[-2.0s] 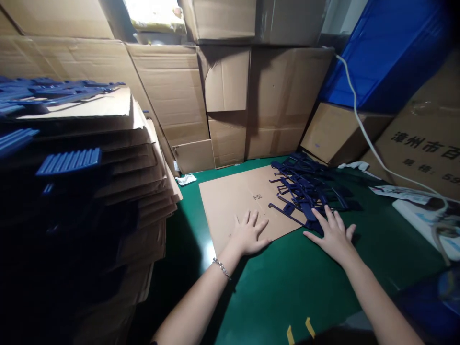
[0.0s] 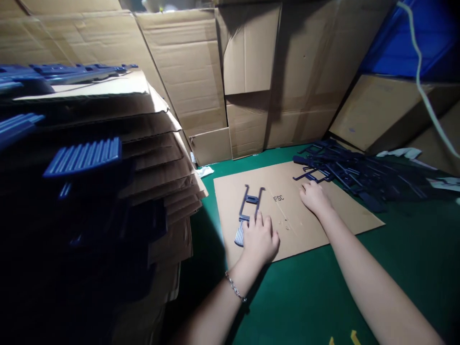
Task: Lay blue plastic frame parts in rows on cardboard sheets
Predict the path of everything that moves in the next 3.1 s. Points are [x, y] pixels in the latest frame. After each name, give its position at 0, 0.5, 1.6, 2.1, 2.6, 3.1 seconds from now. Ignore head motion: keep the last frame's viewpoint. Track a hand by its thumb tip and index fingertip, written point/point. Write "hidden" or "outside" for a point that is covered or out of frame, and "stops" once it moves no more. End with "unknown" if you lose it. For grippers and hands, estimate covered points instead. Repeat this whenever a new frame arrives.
blue plastic frame part: [247, 213] [244, 215] [236, 206] [234, 203] [237, 199] [232, 197]
blue plastic frame part: [310, 177] [282, 196] [274, 193] [262, 192] [262, 191] [261, 185]
left hand: [274, 231]/[269, 218] [281, 240]/[279, 222] [252, 218]/[243, 205] [254, 216]/[243, 202] [257, 216]/[248, 202] [253, 211]/[244, 198]
right hand: [301, 189]/[301, 187] [295, 199]/[282, 189] [284, 205]/[277, 195] [263, 210]/[261, 197] [260, 211]/[258, 197] [256, 207]/[253, 194]

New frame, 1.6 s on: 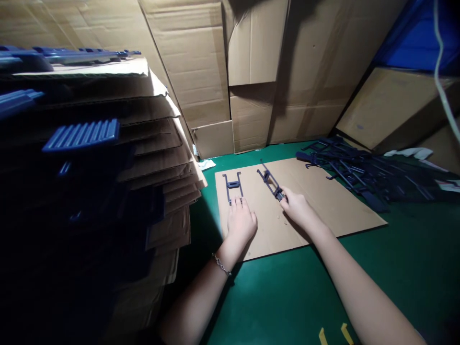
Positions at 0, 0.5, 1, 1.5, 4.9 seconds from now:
blue plastic frame part: [236, 198] [233, 195] [237, 192] [232, 190] [232, 190]
blue plastic frame part: [274, 187] [261, 186] [257, 184] [253, 179] [253, 179]
left hand: [251, 211]/[242, 198] [252, 210]/[242, 196] [256, 209]/[248, 195] [252, 204]/[244, 192] [275, 167]/[276, 166]
right hand: [283, 199]/[277, 189] [262, 204]/[261, 192] [259, 205]/[258, 191] [255, 200]/[253, 187] [326, 196]/[308, 180]

